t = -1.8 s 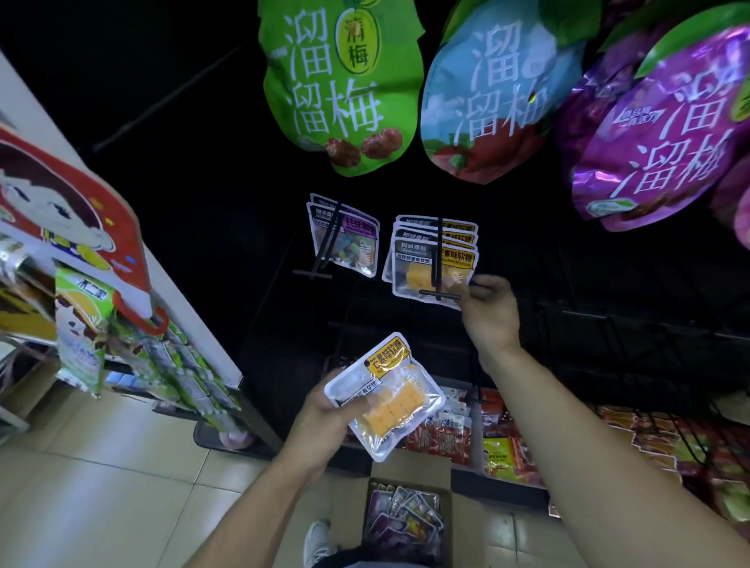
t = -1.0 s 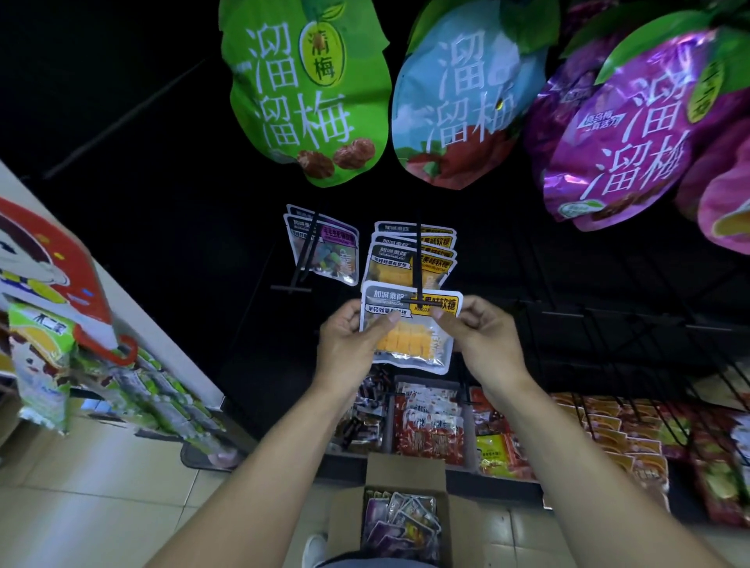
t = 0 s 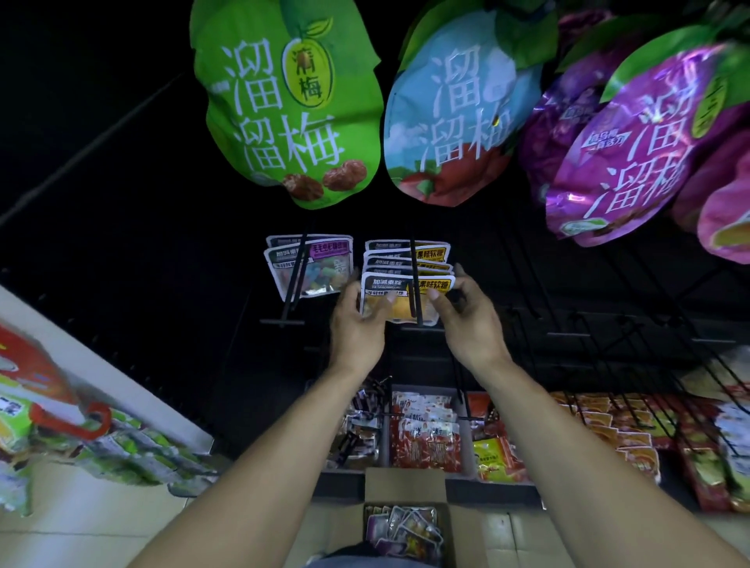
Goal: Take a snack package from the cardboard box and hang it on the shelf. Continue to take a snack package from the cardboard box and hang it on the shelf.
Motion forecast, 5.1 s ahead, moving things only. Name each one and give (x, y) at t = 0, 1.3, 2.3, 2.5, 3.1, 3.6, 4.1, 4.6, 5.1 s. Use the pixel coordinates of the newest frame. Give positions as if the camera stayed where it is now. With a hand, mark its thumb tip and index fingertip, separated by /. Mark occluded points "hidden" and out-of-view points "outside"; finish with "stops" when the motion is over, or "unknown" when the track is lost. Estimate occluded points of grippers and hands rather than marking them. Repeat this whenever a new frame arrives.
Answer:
colorful jelly bean packet: hidden hidden hidden hidden hidden hidden hidden (447, 553) (484, 555)
purple-label marshmallow packet: hidden hidden hidden hidden (422, 565) outside outside (371, 548) hidden
left hand: (394, 290)/(382, 283) outside/(420, 561) outside/(376, 546) outside/(366, 532) (411, 536)/(403, 520) outside/(392, 545) outside/(359, 555) (374, 546)/(361, 522) (470, 531)/(447, 501)
right hand: (429, 289)/(431, 285) (451, 542)/(442, 525) (404, 566)/(391, 553) (410, 554)/(400, 538) (420, 539)/(415, 535) (413, 526)/(414, 532) (413, 557)/(414, 536) (466, 563)/(472, 543) (502, 554)/(502, 530)

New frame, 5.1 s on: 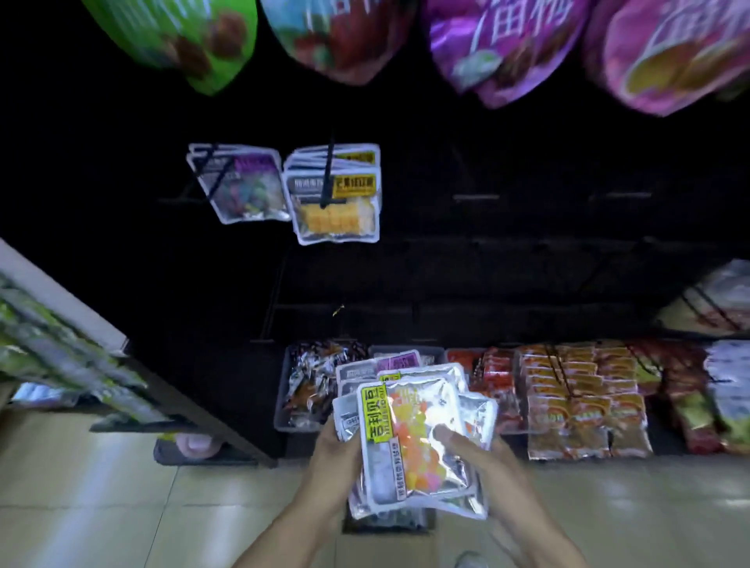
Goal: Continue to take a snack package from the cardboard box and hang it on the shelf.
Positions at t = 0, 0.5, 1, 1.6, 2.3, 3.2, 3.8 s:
colorful jelly bean packet: (414, 440) outside outside (481, 219) (506, 86) (517, 103) (519, 22)
colorful jelly bean packet: hidden hidden (559, 373) (400, 344) (422, 338) (431, 338) (441, 324)
left hand: (400, 420)/(388, 405) (474, 411)/(487, 401) (546, 377)/(488, 372) (395, 357)/(379, 349) (411, 341)/(361, 325) (416, 358)/(382, 328) (431, 338)/(387, 312)
right hand: (429, 436)/(441, 426) (564, 388)/(574, 355) (593, 306)/(580, 305) (498, 285)/(483, 286) (503, 233)/(494, 237) (481, 209)/(477, 212) (471, 200)/(478, 203)

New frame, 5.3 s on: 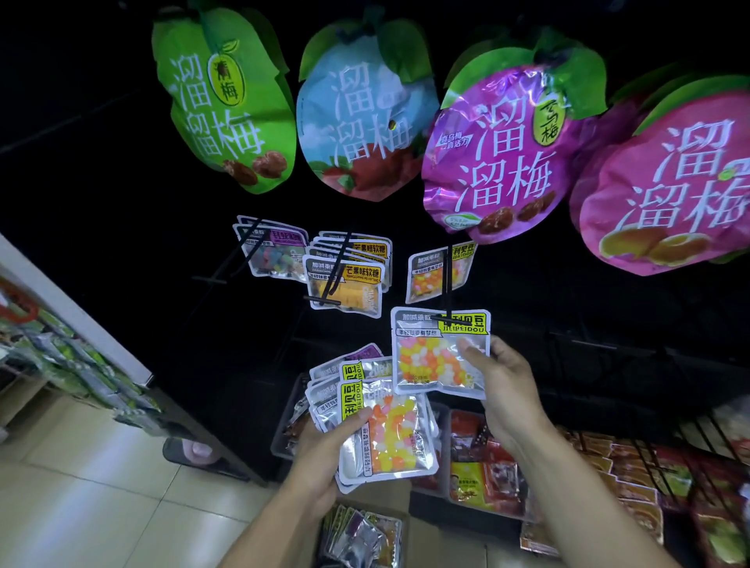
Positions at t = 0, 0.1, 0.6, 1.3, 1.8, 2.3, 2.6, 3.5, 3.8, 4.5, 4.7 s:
colorful jelly bean packet: (441, 353) (439, 351) (443, 345) (441, 279) (432, 269) (432, 269) (432, 269) (432, 269) (432, 269) (432, 269) hidden
colorful jelly bean packet: (388, 430) (387, 430) (388, 425) (386, 403) (396, 418) (414, 389) (409, 387) (428, 347) (431, 342) (437, 281) (437, 273)
colorful jelly bean packet: hidden hidden hidden hidden hidden (378, 450) (374, 437) (389, 421) (392, 416) (397, 408) (394, 400)
left hand: (373, 418)/(366, 398) (373, 418)/(366, 399) (374, 417)/(367, 398) (372, 399)/(367, 382) (389, 412)/(379, 392) (382, 418)/(378, 399) (380, 403)/(356, 382) (382, 416)/(363, 385) (384, 411)/(360, 379) (388, 406)/(365, 365) (391, 391)/(355, 348)
right hand: (457, 342)/(451, 334) (456, 342)/(451, 336) (465, 340)/(460, 337) (463, 279)/(462, 289) (387, 412)/(400, 339) (429, 380)/(435, 383) (427, 380)/(424, 379) (460, 341)/(460, 337) (462, 339)/(462, 333) (457, 287)/(457, 286) (458, 296)/(473, 292)

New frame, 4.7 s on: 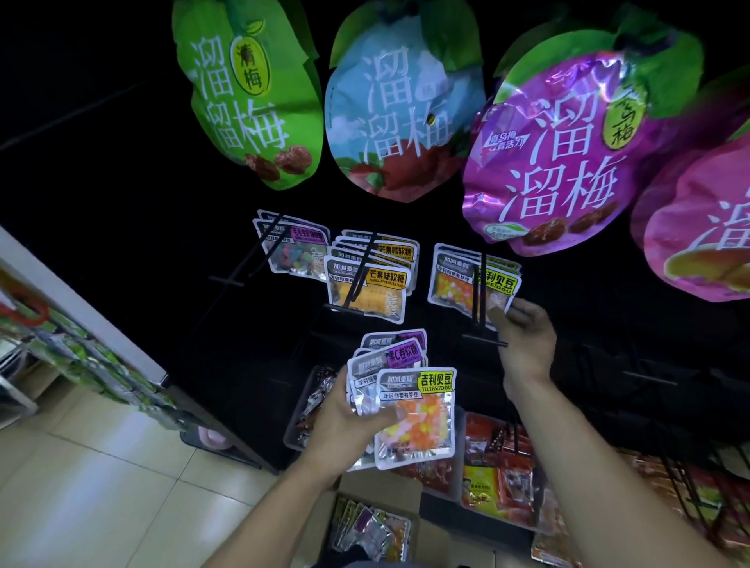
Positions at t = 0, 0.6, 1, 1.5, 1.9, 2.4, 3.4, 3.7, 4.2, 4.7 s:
colorful jelly bean packet: (415, 417) (434, 413) (463, 412) (454, 373) (472, 362) (471, 355) (470, 304) stops
purple-label marshmallow packet: hidden (384, 393) (384, 424) (387, 436) (390, 438) (399, 424) (430, 424) (449, 411) (487, 423) (730, 464)
purple-label marshmallow packet: hidden hidden hidden hidden hidden hidden (409, 473) (384, 446) (400, 456) (496, 500)
purple-label marshmallow packet: hidden hidden hidden hidden hidden hidden hidden hidden (387, 389) (500, 429)
purple-label marshmallow packet: hidden hidden hidden hidden hidden hidden hidden hidden (391, 371) (509, 410)
left hand: (413, 409)/(375, 356) (414, 385)/(388, 351) (405, 398)/(371, 363) (384, 404)/(349, 381) (389, 402)/(350, 376) (396, 394)/(365, 369) (408, 397)/(386, 371) (394, 406)/(367, 384) (413, 419)/(386, 389) (518, 467)/(460, 414)
right hand: (488, 306)/(504, 303) (435, 395)/(446, 390) (467, 386)/(476, 388) (478, 346)/(474, 341) (502, 341)/(496, 337) (500, 329)/(491, 331) (429, 397)/(438, 374) (455, 395)/(461, 371) (500, 388)/(487, 382) (684, 407)/(675, 412)

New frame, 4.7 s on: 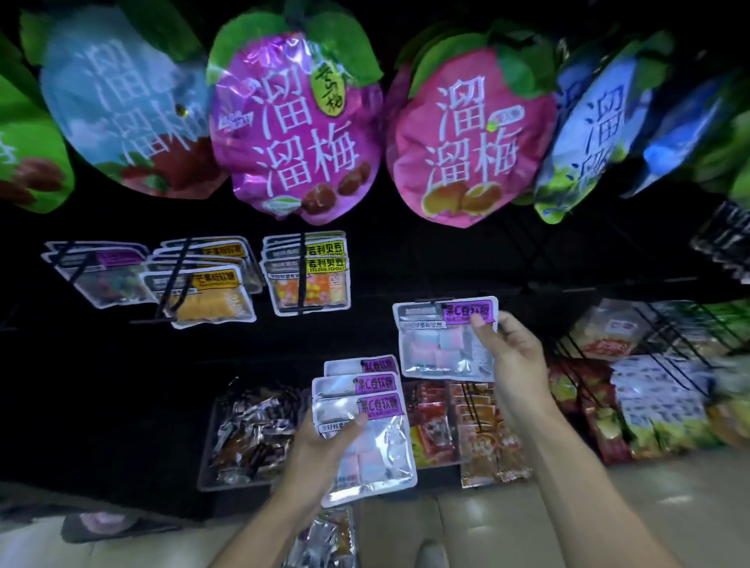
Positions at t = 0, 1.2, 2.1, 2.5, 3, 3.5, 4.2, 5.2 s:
purple-label marshmallow packet: (445, 340) (432, 265) (463, 256) (463, 256) (463, 256) (463, 256) hidden hidden
purple-label marshmallow packet: (364, 446) (413, 430) (429, 392) (439, 326) (437, 322) (420, 274) (420, 266) (420, 266)
purple-label marshmallow packet: (357, 384) (372, 373) (372, 359) (376, 392) (369, 401) (355, 403) (386, 391) (429, 325)
purple-label marshmallow packet: (361, 365) (364, 351) (386, 332) (353, 344) (350, 350) (339, 349) (366, 336) (374, 399)
left hand: (369, 410)/(327, 385) (393, 394)/(343, 385) (385, 373)/(379, 359) (363, 385)/(355, 376) (357, 391)/(353, 378) (341, 398)/(334, 385) (369, 381)/(362, 366) (349, 402)/(353, 391)
right hand: (472, 314)/(467, 320) (432, 253)/(429, 257) (426, 359)/(422, 365) (447, 301)/(440, 306) (449, 299)/(442, 302) (430, 260)/(425, 273) (390, 387)/(402, 380) (443, 314)/(445, 307)

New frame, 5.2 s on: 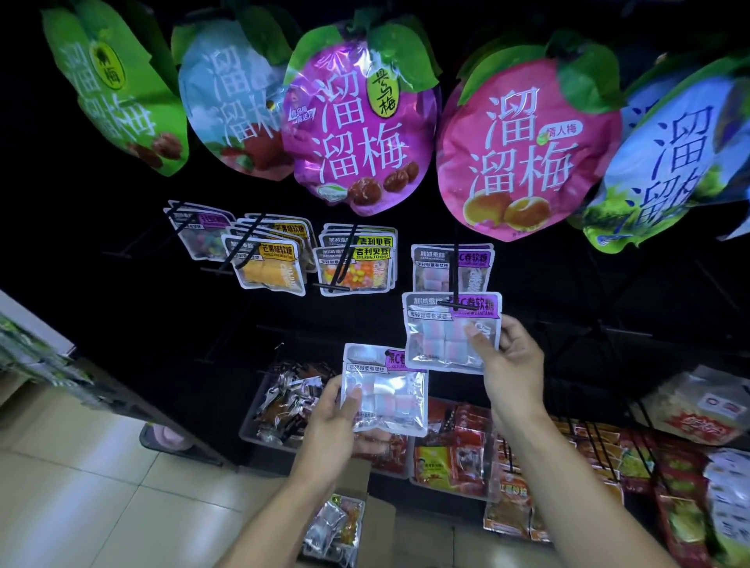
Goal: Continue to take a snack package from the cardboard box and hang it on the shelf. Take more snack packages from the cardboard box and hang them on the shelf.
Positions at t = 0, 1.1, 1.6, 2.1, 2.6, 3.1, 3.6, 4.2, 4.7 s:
purple-label marshmallow packet: (452, 333) (452, 281) (452, 272) (452, 272) hidden hidden hidden hidden hidden
purple-label marshmallow packet: (384, 390) (367, 391) (428, 355) (448, 329) (448, 287) (455, 280) hidden hidden hidden
green-label snack packet: hidden hidden hidden hidden hidden hidden (283, 500) (291, 510) (305, 514)
left hand: (358, 385)/(364, 376) (343, 391)/(340, 377) (398, 360)/(406, 344) (422, 336)/(418, 326) (427, 292)/(417, 282) (392, 331)/(384, 326) (294, 544)/(291, 527) (315, 551)/(264, 528) (323, 556)/(266, 530)
right hand: (469, 325)/(474, 319) (473, 279)/(475, 280) (454, 335)/(454, 334) (477, 309)/(480, 310) (473, 270)/(477, 277) (460, 332)/(469, 333) (330, 529)/(325, 517) (312, 522)/(293, 494) (329, 527)/(322, 522)

